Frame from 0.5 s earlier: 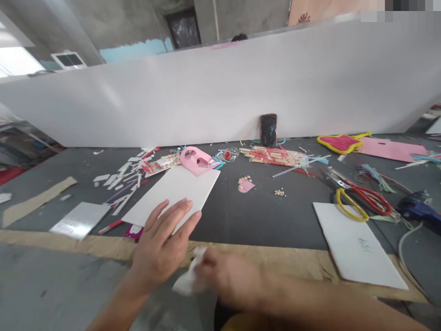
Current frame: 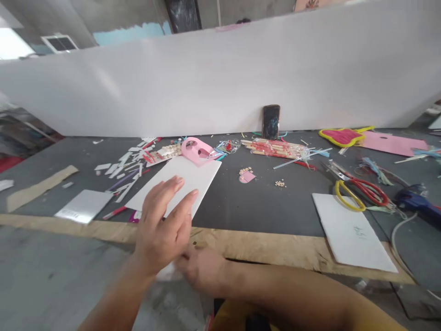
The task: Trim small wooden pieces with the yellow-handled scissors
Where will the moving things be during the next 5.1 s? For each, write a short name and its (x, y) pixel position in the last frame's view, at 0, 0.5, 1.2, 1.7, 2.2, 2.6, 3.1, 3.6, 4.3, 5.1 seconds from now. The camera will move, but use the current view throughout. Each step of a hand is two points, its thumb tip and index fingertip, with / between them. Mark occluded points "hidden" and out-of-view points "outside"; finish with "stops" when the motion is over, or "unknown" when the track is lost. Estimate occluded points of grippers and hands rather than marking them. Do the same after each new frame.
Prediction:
crumpled white tissue: (167, 272) (197, 226) (224, 210) (216, 217) (210, 219) (215, 216) stops
scissors with yellow and red handles: (347, 182) (347, 182) (347, 182) (347, 182) (346, 184) (341, 177) (287, 188) (290, 191) stops
left hand: (186, 208)/(200, 191) (142, 219)/(131, 193) (230, 215)/(236, 196) (242, 225)/(249, 212) (243, 217)/(253, 209) (294, 179)/(287, 162) (270, 177)/(272, 169) (272, 180)/(274, 178) stops
right hand: (187, 275)/(180, 271) (206, 240)/(203, 236) (247, 219)/(236, 212) (401, 201)/(387, 197) (345, 190)/(352, 179) (353, 176)/(326, 180) (292, 198)/(289, 178) (287, 203)/(293, 185) (289, 197)/(291, 188) (288, 201)/(290, 188)

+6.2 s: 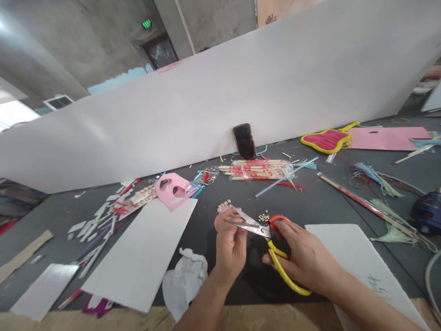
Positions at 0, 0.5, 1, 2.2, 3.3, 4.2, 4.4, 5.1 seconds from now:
right hand: (264, 253)/(271, 230) (264, 254)/(271, 233) (263, 256)/(271, 230) (266, 255)/(273, 240) (266, 252)/(274, 231) stops

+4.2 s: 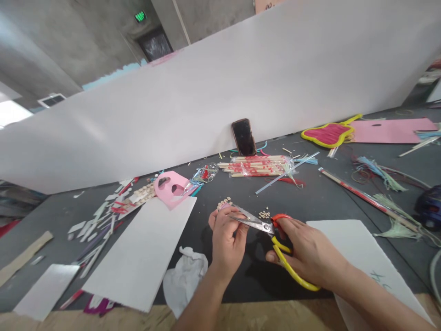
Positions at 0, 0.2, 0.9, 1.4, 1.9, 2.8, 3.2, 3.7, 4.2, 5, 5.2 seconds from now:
scissors with yellow and red handles: (271, 233) (272, 234) (272, 235) (274, 239) (273, 234) (273, 236) (274, 235) (274, 241) (272, 235) (273, 239) (272, 235)
left hand: (245, 220)/(247, 223) (245, 221)/(248, 223) (245, 224)/(250, 227) (247, 225)/(252, 228) (245, 223)/(249, 226) (246, 224)/(250, 228) (246, 225)/(251, 229) (248, 227)/(254, 231) (245, 224)/(248, 227) (247, 226)/(249, 230) (245, 224)/(249, 226)
right hand: (267, 251)/(275, 230) (268, 247)/(275, 233) (265, 254)/(274, 230) (266, 253)/(277, 243) (267, 252)/(275, 233) (266, 248)/(275, 235) (265, 258)/(275, 232) (267, 251)/(275, 241) (265, 250)/(275, 233) (266, 248)/(274, 238) (266, 249)/(274, 232)

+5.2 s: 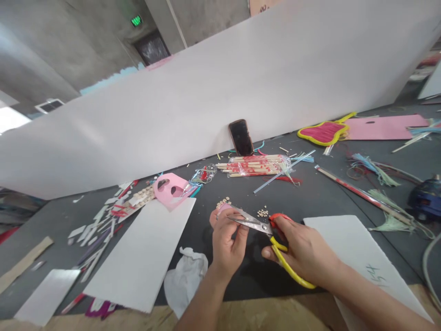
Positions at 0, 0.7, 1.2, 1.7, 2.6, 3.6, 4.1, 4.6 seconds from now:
left hand: (243, 223)/(248, 224) (246, 225)/(251, 230) (245, 224)/(249, 227) (247, 225)/(250, 235) (245, 222)/(248, 224) (248, 225)/(252, 226) (249, 225)/(252, 232) (247, 226)/(252, 228)
right hand: (264, 246)/(272, 230) (265, 250)/(275, 241) (262, 253)/(271, 231) (264, 250)/(275, 238) (265, 245)/(273, 232) (264, 243)/(274, 234) (263, 254)/(271, 233) (263, 249)/(273, 239)

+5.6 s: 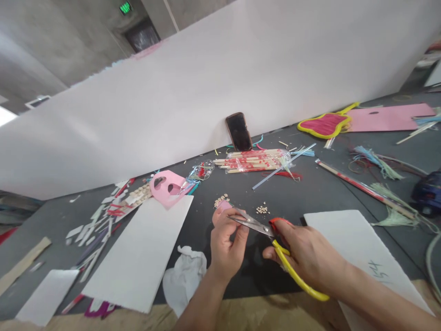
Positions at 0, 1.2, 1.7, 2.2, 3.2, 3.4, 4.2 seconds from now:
right hand: (263, 247)/(276, 237) (263, 248)/(272, 235) (264, 255)/(275, 234) (263, 248)/(275, 237) (263, 253)/(273, 232) (263, 258)/(274, 234) (262, 247)/(272, 229)

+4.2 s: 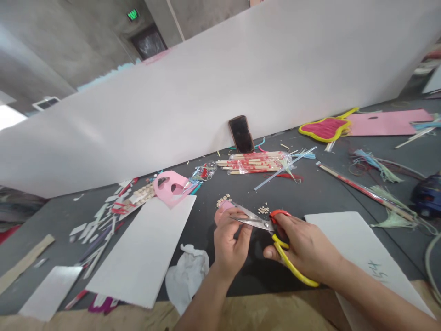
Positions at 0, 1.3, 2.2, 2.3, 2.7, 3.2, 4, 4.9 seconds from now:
left hand: (248, 222)/(252, 224) (249, 225)/(254, 227) (250, 225)/(257, 235) (250, 225)/(255, 234) (249, 221)/(255, 224) (252, 225)/(259, 238) stops
right hand: (264, 245)/(274, 228) (262, 257)/(275, 237) (265, 249)/(276, 240) (266, 248)/(275, 239) (265, 251)/(273, 225) (263, 250)/(271, 229) (264, 249)/(276, 242) (261, 265)/(270, 231)

